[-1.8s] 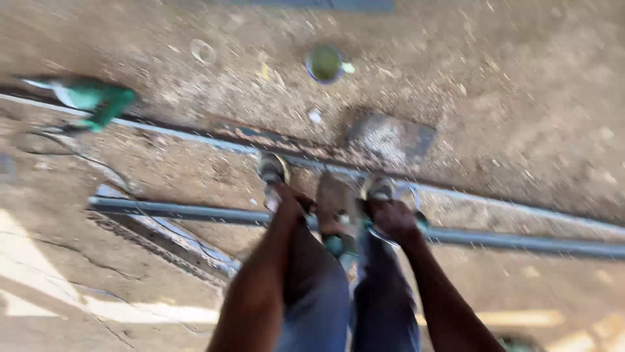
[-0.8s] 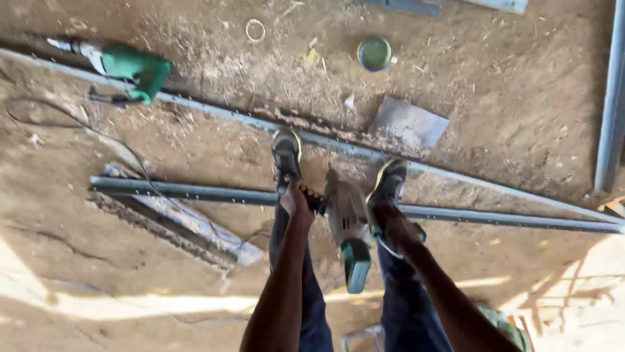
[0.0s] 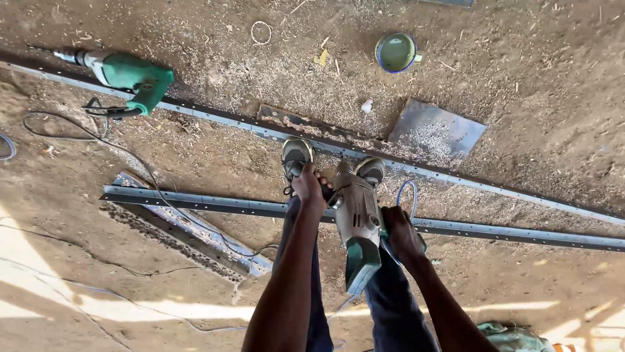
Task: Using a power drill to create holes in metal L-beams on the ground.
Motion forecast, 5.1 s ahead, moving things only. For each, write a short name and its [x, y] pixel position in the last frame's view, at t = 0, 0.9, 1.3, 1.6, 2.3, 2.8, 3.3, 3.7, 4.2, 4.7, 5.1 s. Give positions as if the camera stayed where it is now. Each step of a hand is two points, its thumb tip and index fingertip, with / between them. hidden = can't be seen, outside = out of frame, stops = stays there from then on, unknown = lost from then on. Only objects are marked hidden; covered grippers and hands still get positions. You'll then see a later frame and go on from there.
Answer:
large grey power drill with green handles: [358, 219] [351, 223] [352, 214] [355, 217] [357, 210] [356, 209] [355, 208] [353, 211] [357, 207] [355, 206] [350, 207]
left hand: [316, 168]/[313, 173] [301, 178]/[300, 188] [314, 170]/[308, 180] [303, 177]/[305, 185] [303, 176]/[307, 183] [304, 173]/[308, 179] [304, 174]/[307, 180] [305, 175]/[311, 179] [301, 175]/[306, 181] [306, 173]/[312, 177] [301, 175]/[310, 178]
right hand: [385, 237]/[381, 214] [389, 224]/[384, 214] [390, 231]/[385, 213] [391, 229]/[386, 214] [390, 229]/[387, 211] [392, 229]/[387, 206] stops

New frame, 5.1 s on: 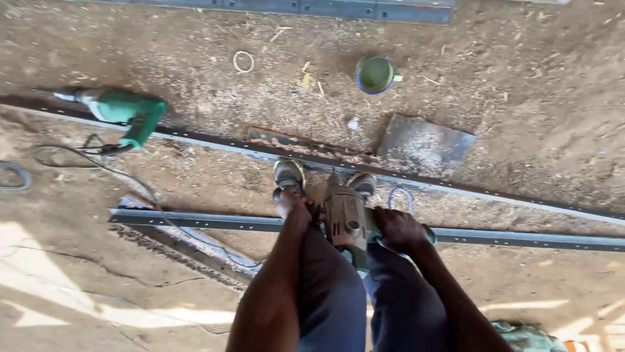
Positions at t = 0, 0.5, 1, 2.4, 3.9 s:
large grey power drill with green handles: [346, 220] [347, 218] [355, 217] [379, 240] [333, 219]
left hand: [297, 190]/[306, 192] [300, 185]/[309, 192] [313, 196]/[313, 194] [309, 203]/[316, 209] [290, 211]/[290, 195]
right hand: [387, 238]/[383, 214] [385, 235]/[382, 216] [389, 230]/[386, 216] [415, 254]/[404, 230] [372, 220]/[362, 207]

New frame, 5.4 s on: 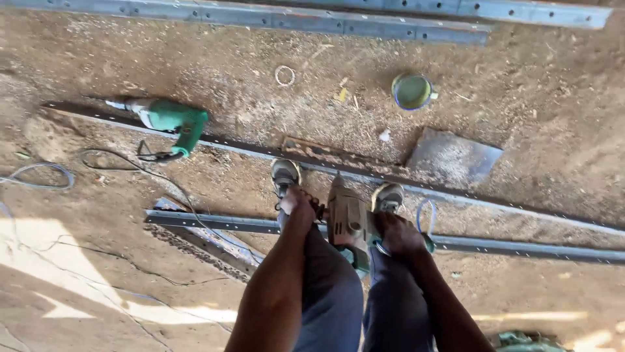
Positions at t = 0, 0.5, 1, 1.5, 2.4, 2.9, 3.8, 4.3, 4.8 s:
left hand: [310, 200]/[305, 200] [306, 187]/[307, 190] [295, 195]/[303, 198] [296, 198]/[301, 200] [292, 196]/[294, 196] [294, 196]/[297, 196] [283, 191]/[294, 194] [291, 185]/[296, 189] [294, 193]/[305, 195]
right hand: [380, 231]/[377, 217] [383, 228]/[375, 214] [379, 232]/[373, 215] [384, 231]/[377, 215] [384, 231]/[378, 216] [385, 227]/[375, 212] [387, 230]/[379, 216] [383, 224]/[374, 213] [387, 220]/[380, 211]

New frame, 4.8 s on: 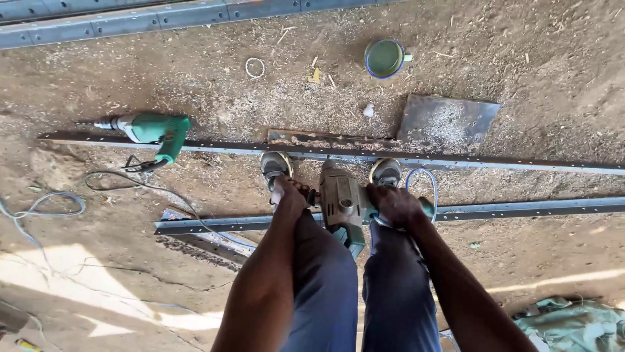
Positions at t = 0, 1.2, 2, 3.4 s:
large grey power drill with green handles: [341, 201] [342, 242] [327, 210] [323, 208]
left hand: [287, 190]/[297, 189] [277, 197]/[281, 203] [273, 174]/[271, 178] [271, 178]/[267, 186]
right hand: [381, 202]/[373, 194] [373, 232]/[364, 207] [361, 222]/[352, 196] [361, 218]/[348, 200]

